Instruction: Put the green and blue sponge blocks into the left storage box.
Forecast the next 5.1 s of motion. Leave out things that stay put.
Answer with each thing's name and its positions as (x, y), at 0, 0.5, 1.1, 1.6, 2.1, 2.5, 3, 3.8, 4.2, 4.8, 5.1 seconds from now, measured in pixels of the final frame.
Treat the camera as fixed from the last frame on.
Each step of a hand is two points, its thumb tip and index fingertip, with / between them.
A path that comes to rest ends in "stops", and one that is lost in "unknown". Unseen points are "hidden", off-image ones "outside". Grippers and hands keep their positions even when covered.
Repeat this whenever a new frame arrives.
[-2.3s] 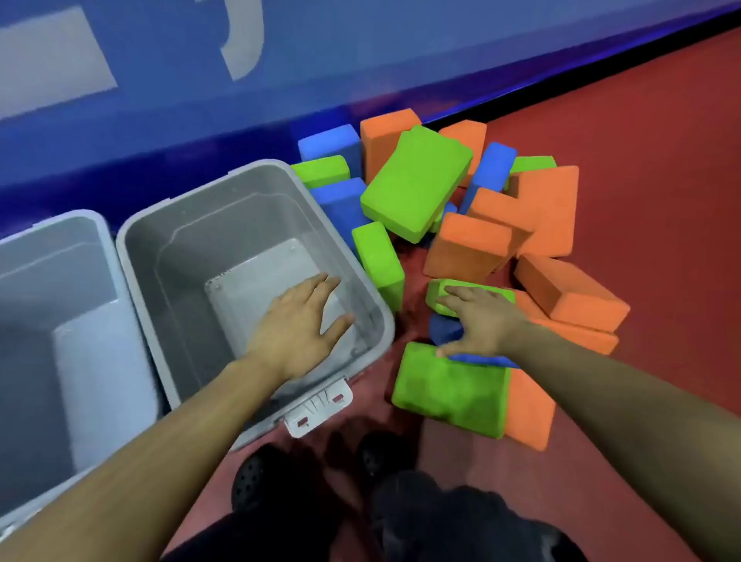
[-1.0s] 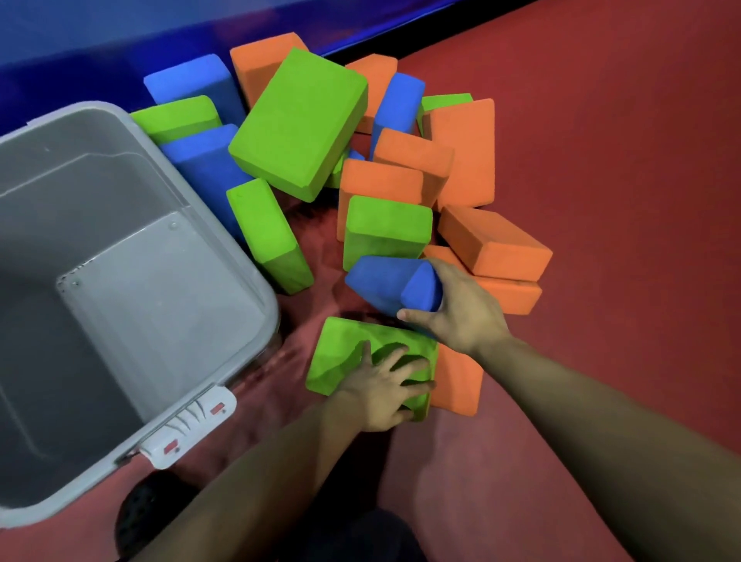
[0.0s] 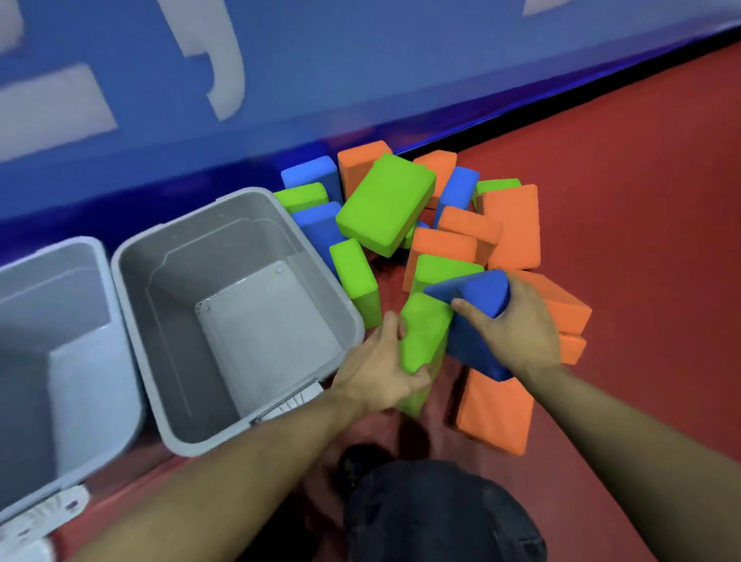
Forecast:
green sponge block: (421, 345) (43, 354) outside outside outside outside outside stops
blue sponge block: (475, 319) (237, 285) outside (53, 442) (75, 449) (66, 470) (80, 460) stops
green sponge block: (357, 279) (357, 279) (357, 279) (357, 279) (357, 279) (357, 279) (357, 279) (350, 259) (353, 273) (389, 252) (237, 224)
green sponge block: (443, 273) (443, 273) (443, 273) (443, 273) (443, 273) (443, 273) (443, 273) (435, 279) (431, 281) (453, 259) (336, 229)
left hand: (429, 368)/(402, 339) (88, 360)/outside outside (6, 478)/outside (11, 499)/outside (14, 508)/outside (56, 387)/(24, 364) (387, 273)/(367, 256) (381, 270)/(344, 255) (403, 217)/(371, 202) (232, 178)/(193, 154)
right hand: (457, 300)/(495, 281) (199, 276)/(265, 214) outside (26, 458)/(60, 412) (55, 461)/(100, 427) (46, 484)/(84, 439) (116, 380)/(123, 334) (430, 285)/(450, 253) (425, 293)/(449, 263) (434, 249)/(475, 232) (316, 223)/(372, 187)

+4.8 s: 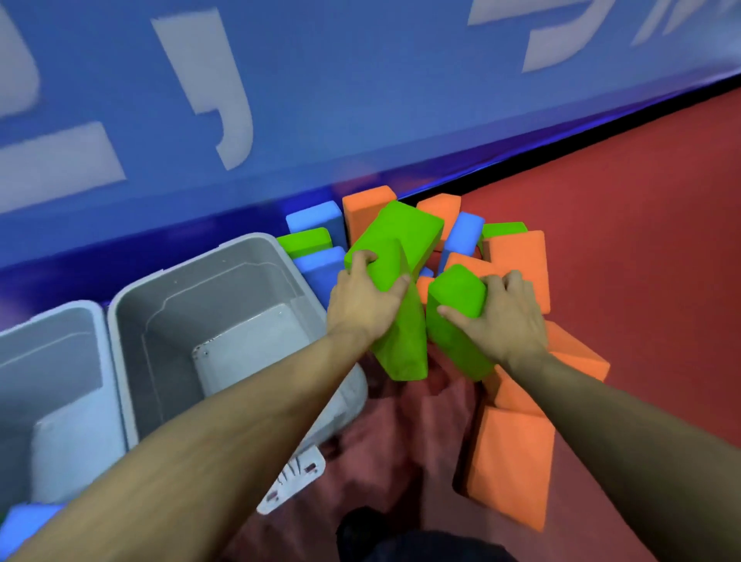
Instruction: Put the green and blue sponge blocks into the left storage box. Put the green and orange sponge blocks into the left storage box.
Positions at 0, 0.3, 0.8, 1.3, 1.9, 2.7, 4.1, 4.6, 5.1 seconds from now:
green sponge block: (394, 311) (244, 289) outside outside outside outside stops
green sponge block: (461, 319) (353, 289) (21, 391) (74, 428) (117, 459) (110, 440) stops
green sponge block: (401, 234) (401, 234) (401, 234) (401, 234) (401, 234) (401, 234) (389, 249) (169, 203) outside
orange sponge block: (463, 267) (463, 267) (463, 267) (463, 267) (463, 267) (463, 267) (440, 309) (314, 275) outside
left hand: (408, 274)/(374, 257) (228, 247)/(190, 220) outside outside outside (179, 380)/(169, 346) (377, 265)/(373, 282) (104, 240)/(109, 282) outside
right hand: (440, 307)/(484, 288) (315, 290)/(376, 250) outside outside/(3, 426) (33, 487)/(66, 452) (227, 396)/(240, 332) (430, 320)/(461, 298) (291, 303)/(333, 254) outside

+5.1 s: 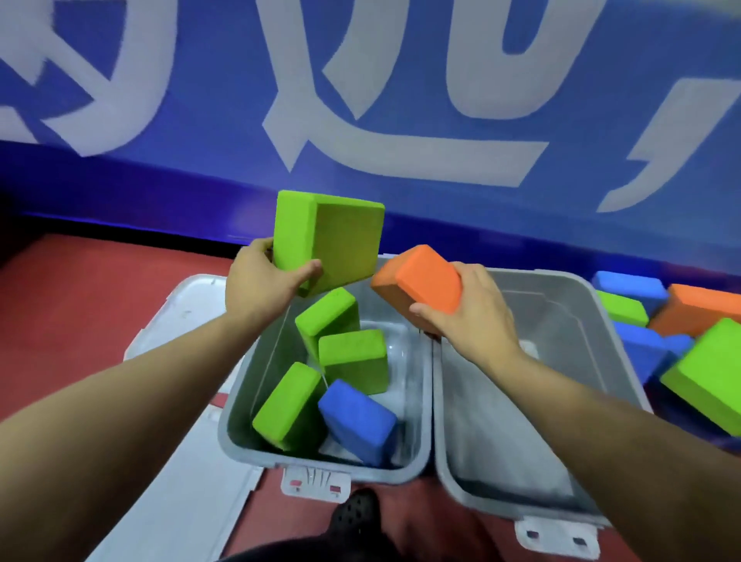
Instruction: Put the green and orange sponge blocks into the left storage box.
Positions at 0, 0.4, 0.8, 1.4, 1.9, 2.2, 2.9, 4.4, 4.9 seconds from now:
blue sponge block: (359, 422) (359, 422) (359, 422) (359, 422) (359, 422) (359, 422) (364, 432) (346, 432) (347, 425)
green sponge block: (329, 241) (315, 267) (310, 278) (318, 286) (369, 327) (384, 350) (385, 350) (360, 393) (362, 392)
orange sponge block: (417, 286) (383, 293) (381, 312) stops
left hand: (323, 262)/(296, 255) (310, 288)/(284, 272) (312, 297)/(288, 297) (317, 308)/(290, 304) (307, 332)/(316, 337) (321, 346)/(327, 350) (340, 447)/(358, 392) (336, 427)/(319, 390) (337, 400)/(314, 374)
right hand: (413, 308)/(445, 270) (369, 301)/(406, 287) (370, 306)/(398, 290) (370, 307)/(392, 292) (398, 305)/(425, 289) (421, 326)/(445, 304) (371, 338)/(388, 289) (337, 399)/(346, 359) (355, 381)/(356, 357)

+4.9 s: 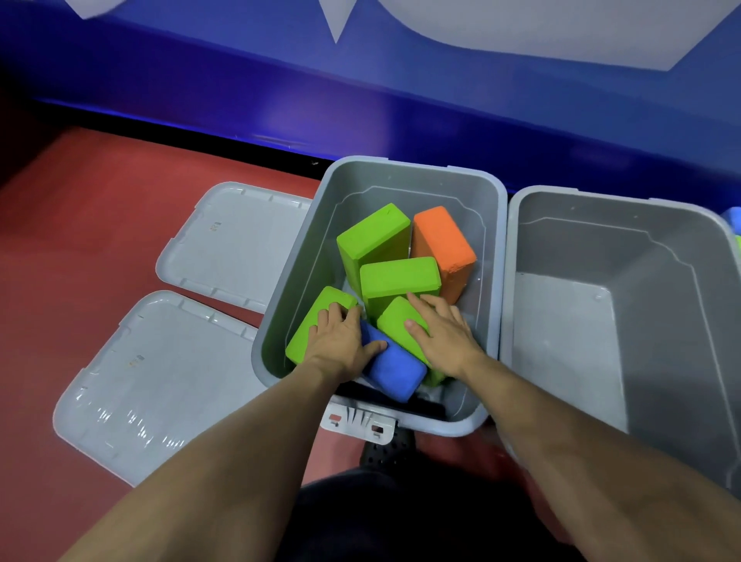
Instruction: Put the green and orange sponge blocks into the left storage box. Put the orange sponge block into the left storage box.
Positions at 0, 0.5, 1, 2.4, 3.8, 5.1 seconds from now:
green sponge block: (412, 331) (430, 340) stops
green sponge block: hidden outside outside outside (354, 235) hidden
orange sponge block: hidden outside outside outside (445, 239) (488, 294)
left hand: (386, 339)/(359, 307) (601, 332)/(564, 284) outside outside (350, 307)/(325, 268) outside
right hand: (407, 320)/(409, 292) (652, 349)/(660, 301) outside outside (442, 303)/(455, 266) outside

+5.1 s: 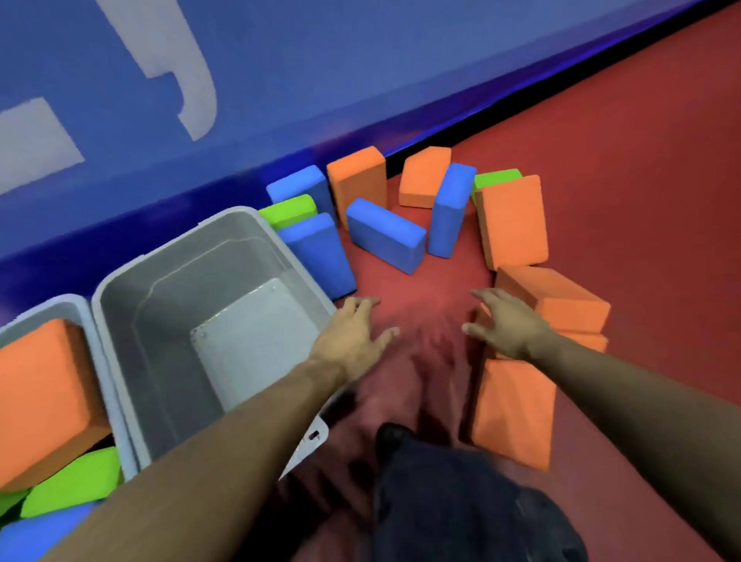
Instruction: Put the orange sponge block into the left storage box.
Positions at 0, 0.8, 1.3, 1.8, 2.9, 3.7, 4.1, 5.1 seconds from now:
orange sponge block: (515, 411) (489, 397) (457, 365) (456, 364) (463, 355) outside outside outside
orange sponge block: (556, 338) (556, 338) (529, 318) (530, 326) (546, 328) (133, 253) outside outside
left hand: (397, 329)/(375, 299) (471, 400)/(443, 398) (443, 358)/(421, 372) (439, 348)/(417, 355) (456, 333)/(415, 313) outside outside outside
right hand: (461, 329)/(474, 293) (485, 396)/(509, 406) (494, 341)/(511, 334) (471, 334)/(495, 324) (520, 329)/(555, 339) (102, 289)/(175, 219) outside (1, 470)/outside

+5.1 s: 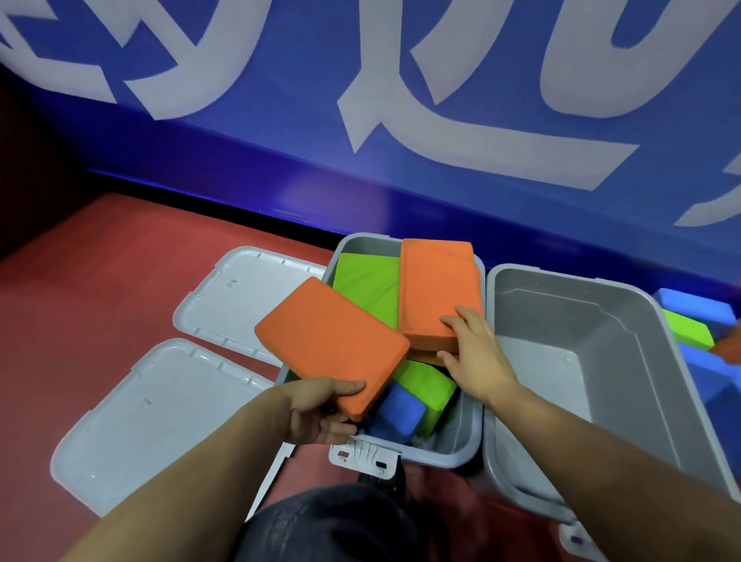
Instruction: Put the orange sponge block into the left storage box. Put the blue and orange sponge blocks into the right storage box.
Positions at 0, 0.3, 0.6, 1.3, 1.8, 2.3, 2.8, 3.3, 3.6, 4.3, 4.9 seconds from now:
orange sponge block: (332, 345) (346, 374) (369, 386) (398, 402) (389, 385) (411, 389) (411, 389) hidden hidden hidden hidden
blue sponge block: (710, 377) (710, 377) (710, 377) (710, 377) (710, 377) (710, 377) (710, 377) (710, 377) (711, 399) (720, 423) outside
left hand: (367, 390)/(357, 409) (378, 430)/(367, 449) (408, 438)/(396, 463) (333, 393)/(324, 406) (340, 382)/(322, 392) (462, 346)/(441, 324) outside outside outside outside outside
right hand: (441, 351)/(445, 316) (450, 352)/(459, 338) (409, 384)/(424, 382) (440, 376)/(445, 389) (435, 387)/(450, 377) (544, 394)/(553, 353) outside outside outside outside outside

